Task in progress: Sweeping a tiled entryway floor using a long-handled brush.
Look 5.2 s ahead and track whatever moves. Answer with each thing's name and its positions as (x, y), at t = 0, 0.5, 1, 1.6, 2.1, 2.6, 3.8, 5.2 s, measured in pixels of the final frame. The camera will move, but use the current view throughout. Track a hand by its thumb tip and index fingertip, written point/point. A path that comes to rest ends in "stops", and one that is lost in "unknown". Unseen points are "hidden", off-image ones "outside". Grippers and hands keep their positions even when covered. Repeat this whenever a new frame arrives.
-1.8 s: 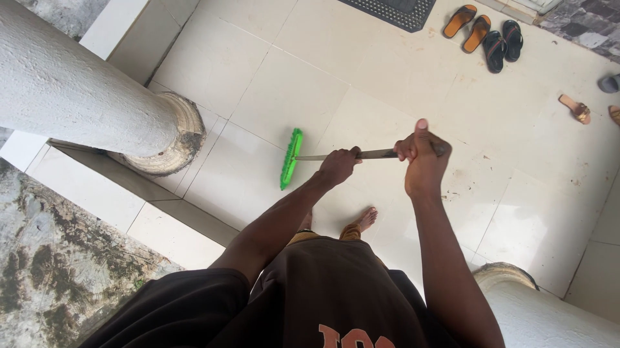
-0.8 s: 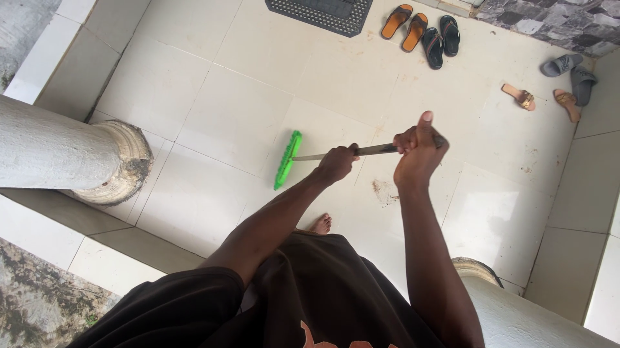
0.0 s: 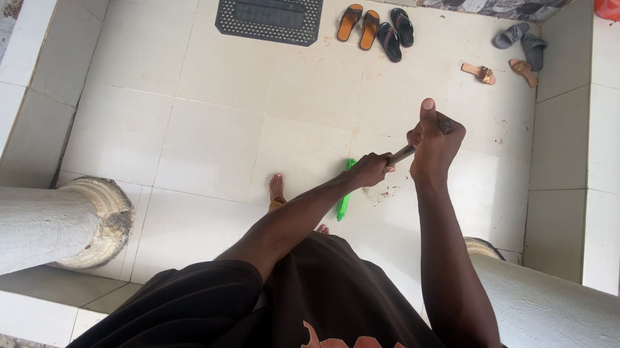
long-handled green brush: (344, 201) (212, 104) (318, 123) (200, 37) (328, 56) outside outside outside
left hand: (394, 167)/(389, 167) (281, 118)/(279, 117) (352, 101)/(353, 101) (287, 60)/(280, 54) (367, 37)/(360, 44) (338, 6)/(334, 8) outside outside
right hand: (426, 99)/(428, 142) (296, 62)/(301, 94) outside/(322, 34) outside/(301, 2) outside outside outside outside

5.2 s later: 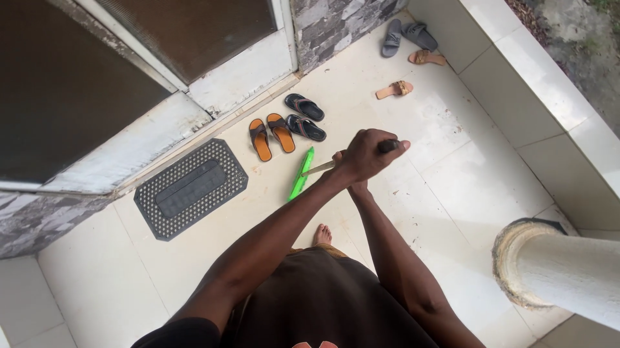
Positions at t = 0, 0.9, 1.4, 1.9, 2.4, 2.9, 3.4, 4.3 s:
long-handled green brush: (302, 175) (320, 157) (397, 209) (329, 320) (358, 309) outside outside outside
left hand: (405, 142)/(378, 155) (429, 152)/(398, 166) (425, 210)/(389, 208) (403, 304)/(389, 286) outside outside outside outside
right hand: (334, 157)/(337, 157) (367, 158)/(372, 159) (401, 203)/(396, 208) (367, 274)/(357, 279) (417, 301)/(400, 296) outside outside outside

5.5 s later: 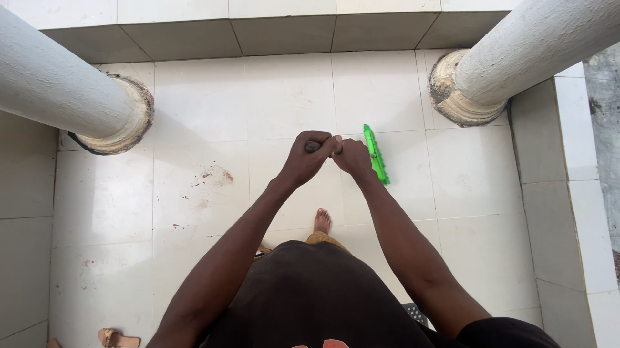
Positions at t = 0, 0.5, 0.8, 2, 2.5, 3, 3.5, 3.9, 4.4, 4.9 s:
long-handled green brush: (375, 155) (310, 117) (311, 174) (223, 117) (274, 42) (205, 53) outside (182, 23) (144, 32) (136, 64)
left hand: (338, 139)/(334, 157) (336, 113)/(319, 129) (342, 99)/(330, 116) (211, 18)/(205, 53) (232, 37)/(233, 57) outside outside outside outside (71, 54)/(91, 76)
right hand: (331, 152)/(338, 152) (302, 145)/(308, 151) (297, 140)/(302, 135) (221, 98)/(230, 87) (261, 76)/(263, 77) (227, 40)/(232, 48) (257, 14)/(259, 16) (202, 58)/(208, 59) (163, 46)/(167, 43) (141, 101)/(139, 99)

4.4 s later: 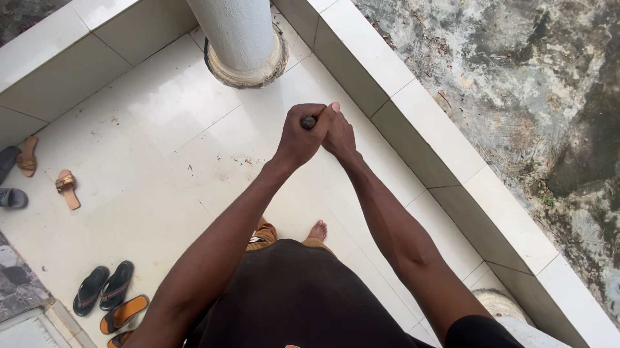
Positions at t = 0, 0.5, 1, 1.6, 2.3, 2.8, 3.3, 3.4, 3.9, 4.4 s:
long-handled green brush: (308, 123) (280, 121) (190, 134) (178, 113) (315, 90) (230, 141) (277, 121) (260, 135) (142, 189) (196, 187)
left hand: (335, 105)/(319, 131) (240, 101)/(235, 121) (166, 59)/(158, 90) (164, 78)/(164, 110) (284, 94)/(282, 114) (218, 105)/(214, 139) (211, 129)/(217, 151) (193, 146)/(204, 160) (37, 180)/(40, 209) (102, 198)/(115, 215)
right hand: (314, 123)/(320, 119) (258, 125)/(260, 120) (186, 107)/(197, 97) (196, 130)/(204, 128) (286, 116)/(295, 119) (236, 154)/(245, 157) (252, 142)/(256, 143) (236, 153)/(244, 155) (134, 188)/(144, 192) (185, 187)/(192, 192)

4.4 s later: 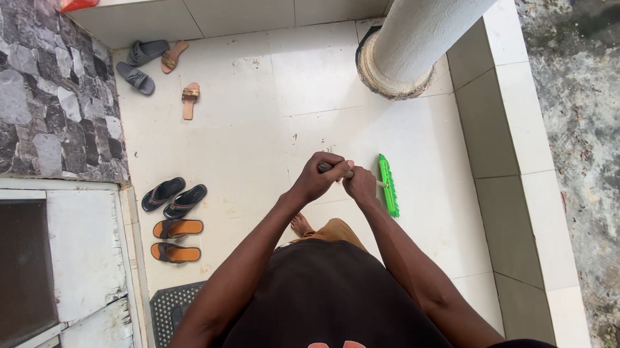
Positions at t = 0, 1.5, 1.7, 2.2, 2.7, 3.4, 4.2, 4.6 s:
long-handled green brush: (387, 186) (386, 266) (408, 258) (462, 324) (339, 233) (357, 273) (339, 300) outside
left hand: (351, 165)/(345, 182) (499, 242)/(478, 243) (522, 298)/(490, 299) (475, 304)/(446, 305) (395, 178)/(364, 184) (372, 234)/(345, 233) (426, 324)/(397, 306) outside
right hand: (345, 170)/(345, 178) (393, 213)/(395, 213) (405, 235)/(416, 230) (417, 270)/(418, 274) (352, 175)/(350, 183) (348, 229)/(348, 237) (368, 252)/(371, 257) (360, 313)/(362, 318)

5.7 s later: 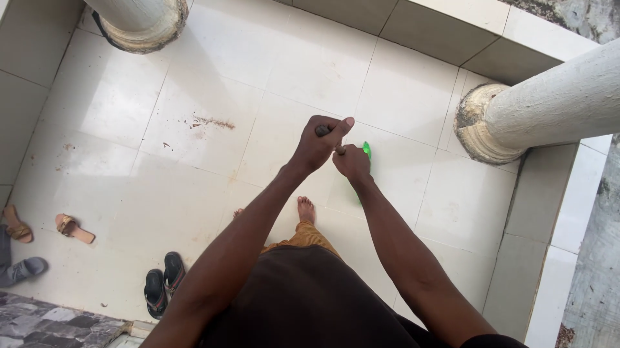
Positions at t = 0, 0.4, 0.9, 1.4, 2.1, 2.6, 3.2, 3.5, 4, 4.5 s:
long-handled green brush: (366, 152) (316, 188) (157, 191) (235, 225) (222, 203) (323, 328) (305, 342) (263, 323) (306, 304) (157, 274)
left hand: (352, 125)/(324, 146) (258, 153)/(246, 177) (165, 121)/(131, 143) (215, 183)/(189, 192) (274, 226)/(252, 225) (331, 312)/(304, 317) (350, 339)/(316, 342) (322, 320)/(290, 331) (247, 299)/(237, 309) (100, 234)/(103, 242)
right hand: (337, 150)/(340, 156) (285, 173)/(287, 178) (173, 150)/(189, 142) (241, 181)/(252, 178) (242, 199)/(255, 188) (316, 253)/(319, 258) (315, 264)/(315, 268) (276, 257)/(285, 246) (273, 261)/(279, 263) (168, 209)/(179, 216)

